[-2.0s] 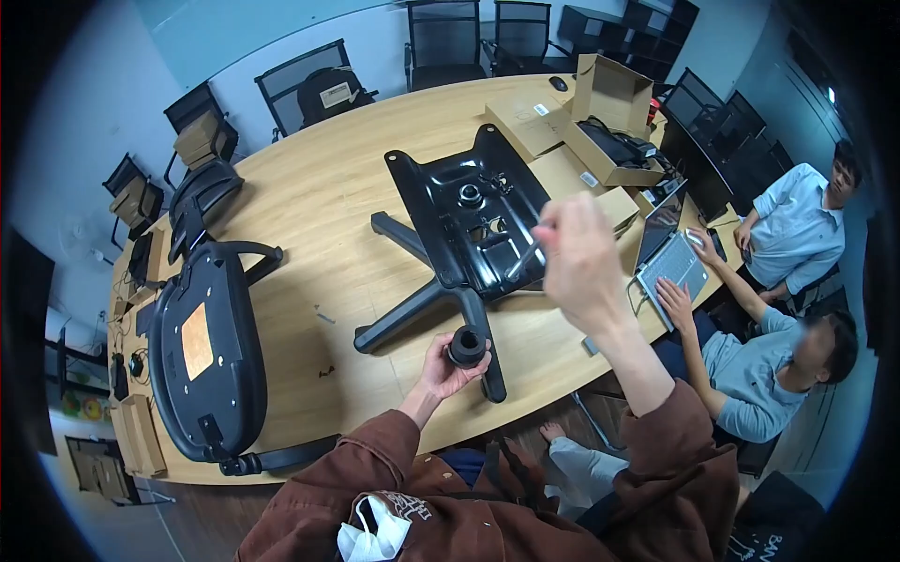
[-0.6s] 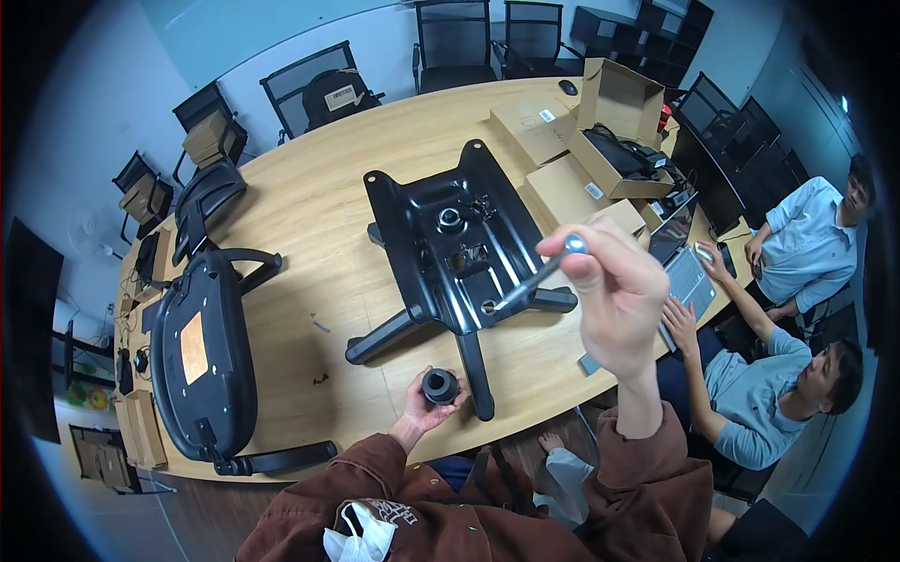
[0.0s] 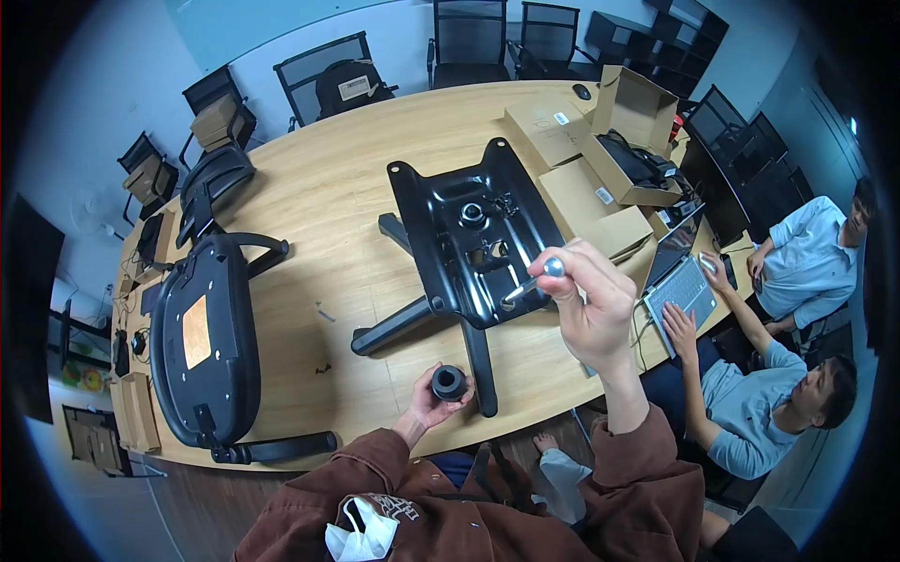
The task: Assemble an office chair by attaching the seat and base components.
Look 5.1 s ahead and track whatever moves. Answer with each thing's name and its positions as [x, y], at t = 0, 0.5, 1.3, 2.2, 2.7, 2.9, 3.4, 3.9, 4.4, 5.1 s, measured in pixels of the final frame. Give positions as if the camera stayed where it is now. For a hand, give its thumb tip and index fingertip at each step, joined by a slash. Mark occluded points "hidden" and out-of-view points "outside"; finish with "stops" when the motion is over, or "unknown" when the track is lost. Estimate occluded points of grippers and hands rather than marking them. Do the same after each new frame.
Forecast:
long silver bolt: [532, 284] [525, 305] [513, 297] stops
black tension knob cup: [449, 386] [450, 385] [455, 380] [447, 390] [429, 374] [442, 383] [397, 371] [378, 394] [402, 396] [424, 421]
black plastic spring cap: [449, 379] [450, 378] [455, 373] [536, 360] [521, 364] stops
metal coil spring: hidden hidden hidden [465, 380] [459, 389] [454, 387] [442, 381] [457, 388] [462, 387] [438, 394]
round gray metal washer: hidden hidden hidden hidden hidden hidden [451, 373] [454, 381] [459, 378] [426, 387]
left hand: [433, 362]/[461, 372] [434, 360]/[463, 369] [441, 351]/[469, 360] [442, 362]/[461, 371] [453, 373]/[434, 368] [465, 388]/[437, 370] [418, 362]/[403, 364] [362, 374]/[381, 377] [376, 378]/[406, 381] [413, 391]/[421, 397]
right hand: [535, 274]/[540, 265] [520, 314]/[534, 296] [508, 308]/[514, 290] [519, 359]/[542, 344] [472, 359]/[448, 367] [463, 359]/[435, 368] [468, 358]/[442, 371] [472, 363]/[446, 379] [478, 375]/[454, 377] [434, 384]/[429, 380]

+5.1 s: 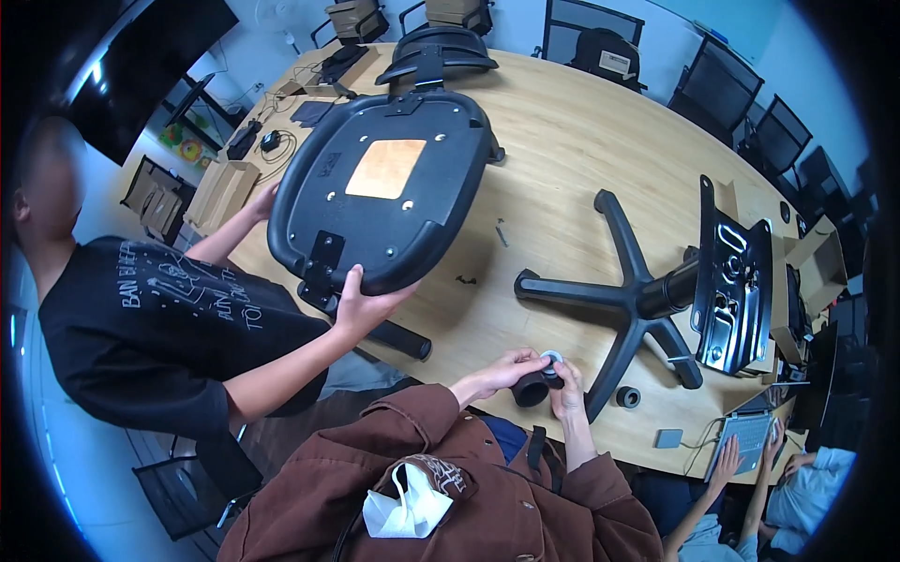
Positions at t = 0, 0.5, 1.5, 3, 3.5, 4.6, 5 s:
black tension knob cup: [530, 389] [513, 377] [509, 367] [515, 354] [518, 349] [507, 357] [518, 360]
metal coil spring: [553, 374] [560, 355] [556, 344] [553, 353] [575, 353] [564, 348] [545, 372]
round gray metal washer: [551, 361] [529, 347] [531, 334] [532, 354] [531, 358] [506, 358] hidden
left hand: [543, 358]/[543, 368] [523, 348]/[526, 354] [522, 336]/[523, 346] [519, 322]/[530, 338] [520, 323]/[533, 340] [505, 329]/[514, 346] [519, 330]/[527, 343]
right hand: [558, 363]/[553, 357] [543, 360]/[554, 346] [556, 335]/[568, 322] [525, 365]/[540, 342] [514, 368]/[531, 350] [562, 362]/[578, 345] [545, 385]/[554, 360]

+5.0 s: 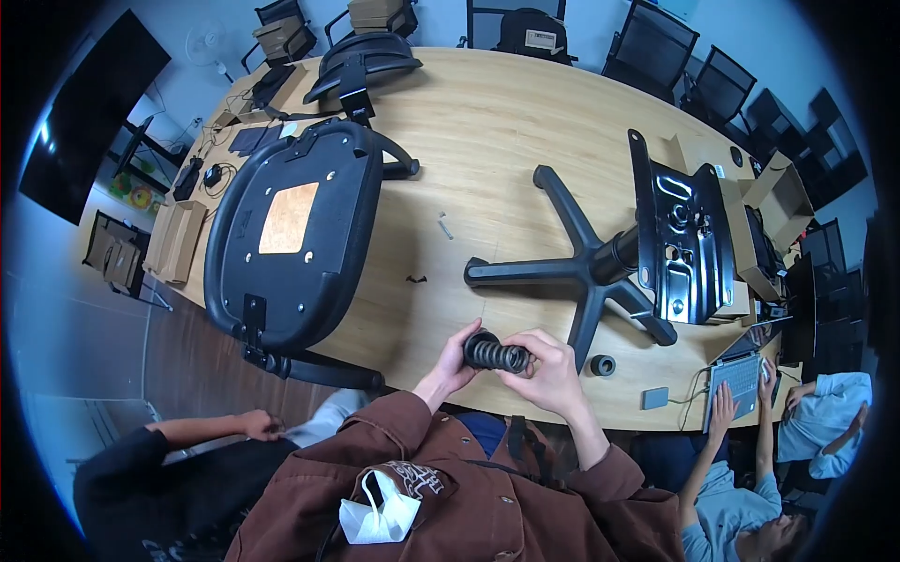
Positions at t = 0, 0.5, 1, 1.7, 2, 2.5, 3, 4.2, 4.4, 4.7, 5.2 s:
black tension knob cup: [480, 348] [491, 357] [490, 362] [502, 357] [503, 357] [505, 353] [506, 387] [451, 377] [437, 378] [423, 380] [435, 391]
black plastic spring cap: [602, 365] [602, 365] [603, 364] [584, 351] [537, 367] [567, 366] [563, 378] [547, 352] [522, 355] [499, 375] [498, 374]
metal coil spring: [502, 357] [505, 358] [491, 359] [512, 356] [519, 352] [555, 340] [523, 374] [477, 347] [464, 347] [449, 352] [466, 369]
round gray metal washer: hidden hidden hidden hidden hidden [505, 355] hidden [453, 378] [440, 378] [425, 381] [438, 392]
left hand: [474, 319]/[485, 331] [495, 327]/[506, 341] [494, 335]/[500, 349] [509, 328]/[514, 338] [508, 328]/[514, 338] [509, 321]/[518, 335] [514, 340]/[536, 368] [461, 334]/[480, 367] [449, 332]/[466, 366] [435, 338]/[450, 372] [455, 350]/[474, 376]
right hand: [505, 369]/[509, 343] [503, 371]/[506, 345] [603, 369]/[621, 355] [546, 367]/[566, 335] [514, 367]/[532, 342] [575, 325]/[555, 329] [536, 345]/[536, 362] [556, 320]/[541, 334] [544, 324]/[522, 334] [511, 338]/[496, 344] [484, 349]/[479, 351]

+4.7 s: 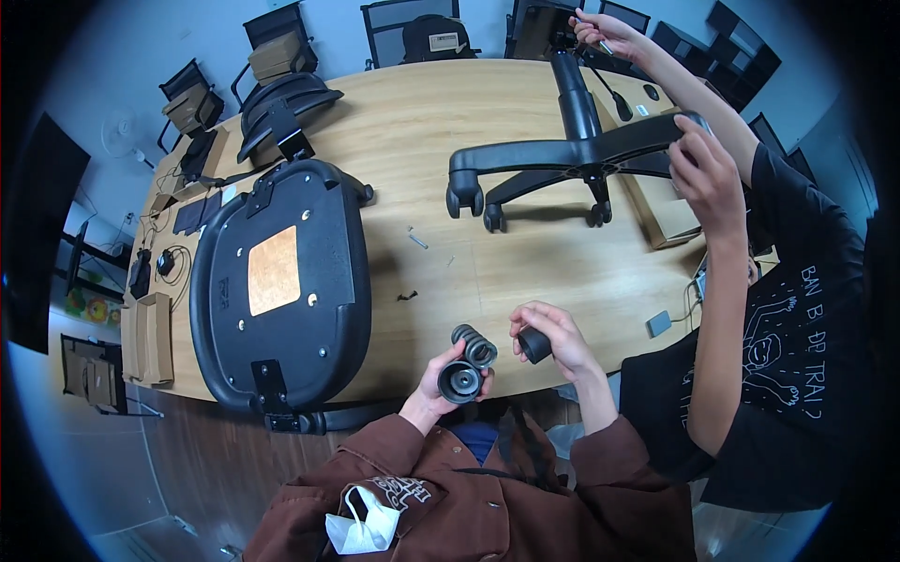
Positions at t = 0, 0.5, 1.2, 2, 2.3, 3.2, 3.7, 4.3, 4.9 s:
black tension knob cup: [460, 381] [470, 388] [486, 367] [481, 361] [487, 366] [485, 358] [484, 354] [532, 324] [559, 313]
black plastic spring cap: [533, 344] [519, 351] [523, 337] [526, 340] [527, 342] [502, 343] [489, 343] [551, 320] [569, 311]
metal coil spring: [474, 346] [495, 355] [500, 330] [508, 359] [495, 363] hidden hidden hidden hidden
round gray metal washer: [463, 381] [478, 387] [491, 367] hidden hidden hidden hidden hidden hidden
left hand: [456, 338]/[482, 363] [478, 343]/[505, 359] [475, 326]/[504, 339] [477, 320]/[500, 337] [489, 331]/[505, 338] [477, 336]/[495, 336] [482, 325]/[496, 329] [470, 327]/[477, 337] [451, 341]/[457, 349]
right hand: [528, 309]/[516, 320] [501, 334]/[494, 339] [503, 340]/[511, 321] [506, 362]/[510, 337] [505, 349]/[518, 322] [490, 349]/[509, 319] [490, 370]/[500, 324] [536, 328]/[553, 309] [556, 316]/[576, 302]

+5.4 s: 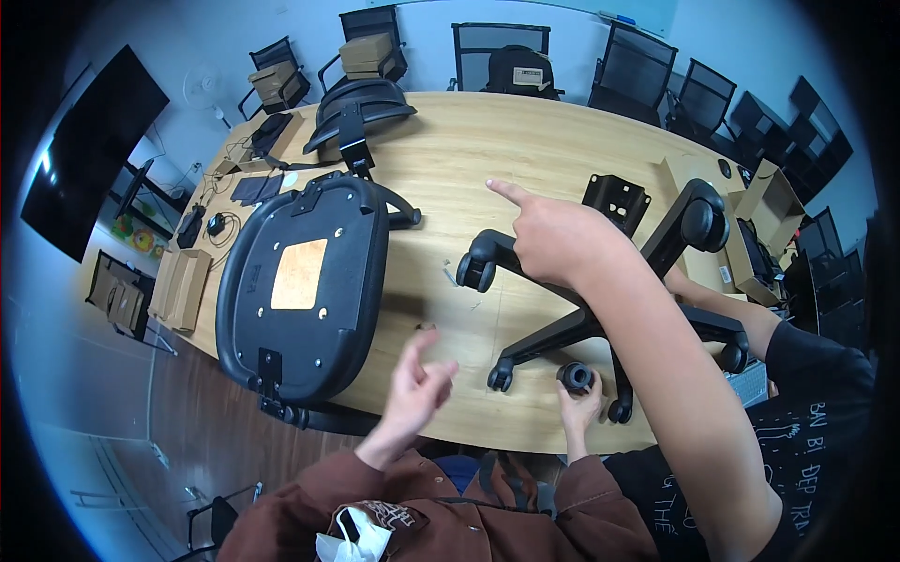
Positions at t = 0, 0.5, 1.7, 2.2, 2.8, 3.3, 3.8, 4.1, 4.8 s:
black chair seat with armrests: [301, 284] [301, 284] [269, 273] [196, 233] [203, 232] [210, 233] [207, 234] [214, 239] [216, 237]
small black plastic cover: hidden hidden hidden hidden [280, 239] [280, 239] [280, 239] [280, 239] [323, 258]
left hand: [444, 362]/[435, 342] [199, 293]/[215, 272] [213, 298]/[220, 291] [152, 260]/[158, 254] [165, 254]/[170, 251] [171, 255]/[176, 253] [172, 255]/[176, 255] [170, 252]/[174, 257] [167, 248]/[169, 253]
right hand: [536, 256]/[532, 260] [519, 337]/[514, 344] [338, 295]/[348, 286] [224, 249]/[237, 240] [211, 243]/[222, 235] [207, 245]/[225, 233] [207, 239]/[233, 232] [269, 243]/[290, 252] [335, 260]/[341, 270]

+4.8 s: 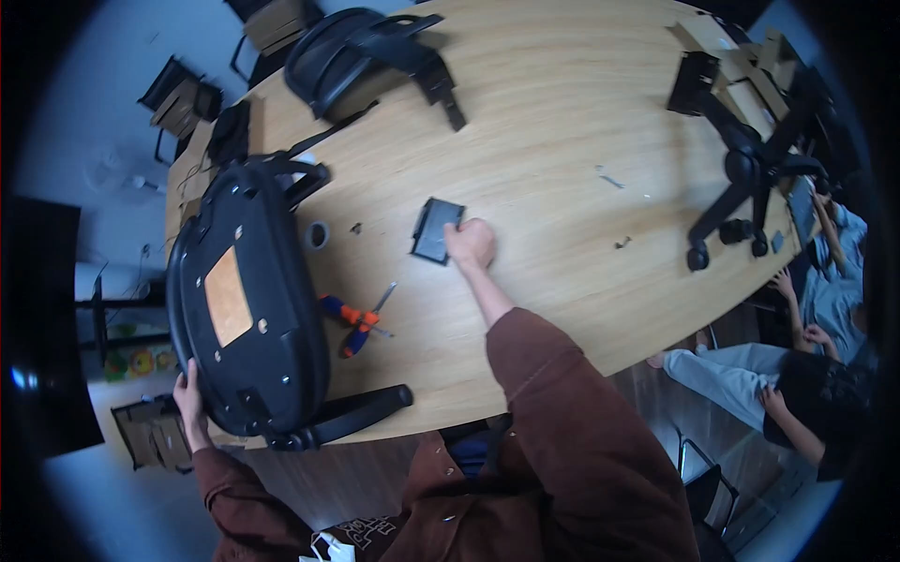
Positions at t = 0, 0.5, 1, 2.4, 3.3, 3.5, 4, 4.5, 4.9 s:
mesh chair backrest with bracket: [353, 56] [353, 56] [353, 56] [359, 56] [356, 54] [360, 50] [368, 59] [427, 59] [491, 50]
left hand: [190, 362]/[194, 365] [356, 304]/[349, 310] [613, 218]/[596, 196] [417, 58]/[390, 82] [391, 61]/[398, 65] [377, 52]/[396, 53] [405, 70]/[409, 68] [491, 92]/[489, 92] [608, 148]/[602, 141]
right hand: [448, 226]/[459, 235] [579, 248]/[579, 249] [725, 252]/[717, 256] [657, 266]/[655, 266] [657, 276]/[655, 278] [657, 272]/[653, 277] [657, 274]/[652, 279] [657, 286]/[653, 286] [657, 275]/[651, 274]

